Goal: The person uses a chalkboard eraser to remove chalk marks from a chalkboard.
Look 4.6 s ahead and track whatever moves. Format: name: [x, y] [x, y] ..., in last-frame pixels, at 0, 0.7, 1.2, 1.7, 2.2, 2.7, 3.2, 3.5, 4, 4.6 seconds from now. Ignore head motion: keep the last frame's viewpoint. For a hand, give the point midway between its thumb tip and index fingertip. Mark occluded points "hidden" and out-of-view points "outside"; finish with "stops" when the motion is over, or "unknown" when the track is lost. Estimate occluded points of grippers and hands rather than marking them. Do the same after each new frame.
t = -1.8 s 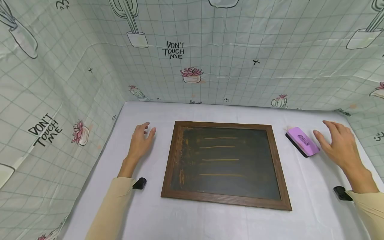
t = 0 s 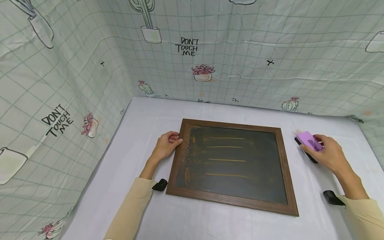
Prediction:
purple chalkboard eraser: [310, 145] [308, 143] [305, 139] [297, 136] [288, 134] [277, 135] [265, 137] [261, 138] [257, 139] [252, 138]
right hand: [307, 141] [306, 142] [302, 138] [293, 135] [285, 134] [273, 135] [262, 137] [259, 139] [255, 139] [250, 139]

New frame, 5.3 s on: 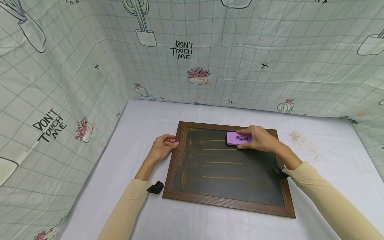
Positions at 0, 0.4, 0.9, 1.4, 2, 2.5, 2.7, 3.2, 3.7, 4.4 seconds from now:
purple chalkboard eraser: [240, 139] [235, 139] [228, 138] [222, 138] [214, 139] [215, 139] [218, 138] [225, 138] [233, 138] [244, 139]
right hand: [238, 139] [232, 139] [226, 139] [221, 139] [213, 139] [214, 139] [217, 139] [223, 139] [232, 139] [242, 140]

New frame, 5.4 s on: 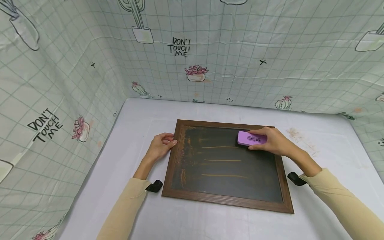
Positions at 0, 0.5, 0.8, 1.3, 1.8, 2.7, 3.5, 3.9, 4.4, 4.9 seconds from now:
purple chalkboard eraser: [252, 139] [255, 144] [256, 148] [254, 148] [250, 148] [242, 146] [234, 145] [229, 145] [221, 145] [213, 146]
right hand: [250, 139] [253, 144] [252, 148] [252, 149] [248, 148] [240, 146] [232, 145] [228, 145] [220, 146] [213, 146]

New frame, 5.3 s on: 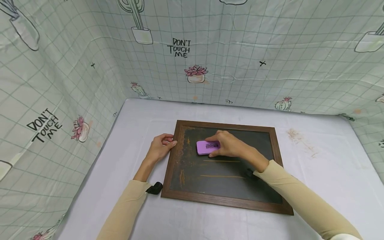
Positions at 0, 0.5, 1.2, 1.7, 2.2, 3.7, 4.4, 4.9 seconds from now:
purple chalkboard eraser: [209, 147] [213, 147] [225, 147] [232, 147] [238, 147] [259, 153] [259, 161] [255, 161]
right hand: [209, 148] [213, 147] [223, 147] [231, 147] [237, 148] [256, 154] [257, 161] [253, 161]

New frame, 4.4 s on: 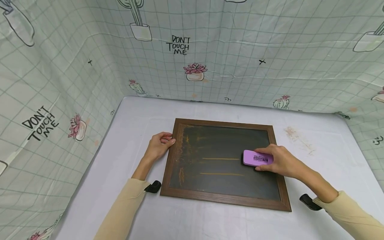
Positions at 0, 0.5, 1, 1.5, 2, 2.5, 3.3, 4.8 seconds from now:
purple chalkboard eraser: [258, 159] [254, 159] [250, 158] [245, 158] [239, 157] [233, 157] [222, 157] [209, 158]
right hand: [256, 159] [252, 159] [248, 159] [243, 158] [238, 157] [232, 157] [221, 157] [210, 158]

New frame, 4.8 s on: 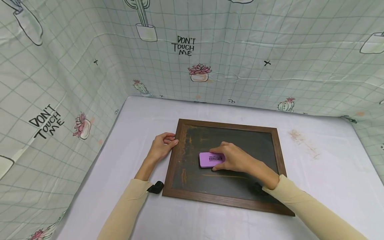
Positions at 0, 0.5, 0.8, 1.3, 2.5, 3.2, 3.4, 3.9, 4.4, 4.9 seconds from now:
purple chalkboard eraser: [212, 159] [220, 160] [225, 160] [235, 161] [257, 166] [264, 172] [267, 176] [268, 180] [263, 180] [259, 180]
right hand: [213, 160] [219, 160] [225, 160] [235, 161] [255, 166] [261, 171] [264, 175] [265, 181] [261, 180] [256, 180]

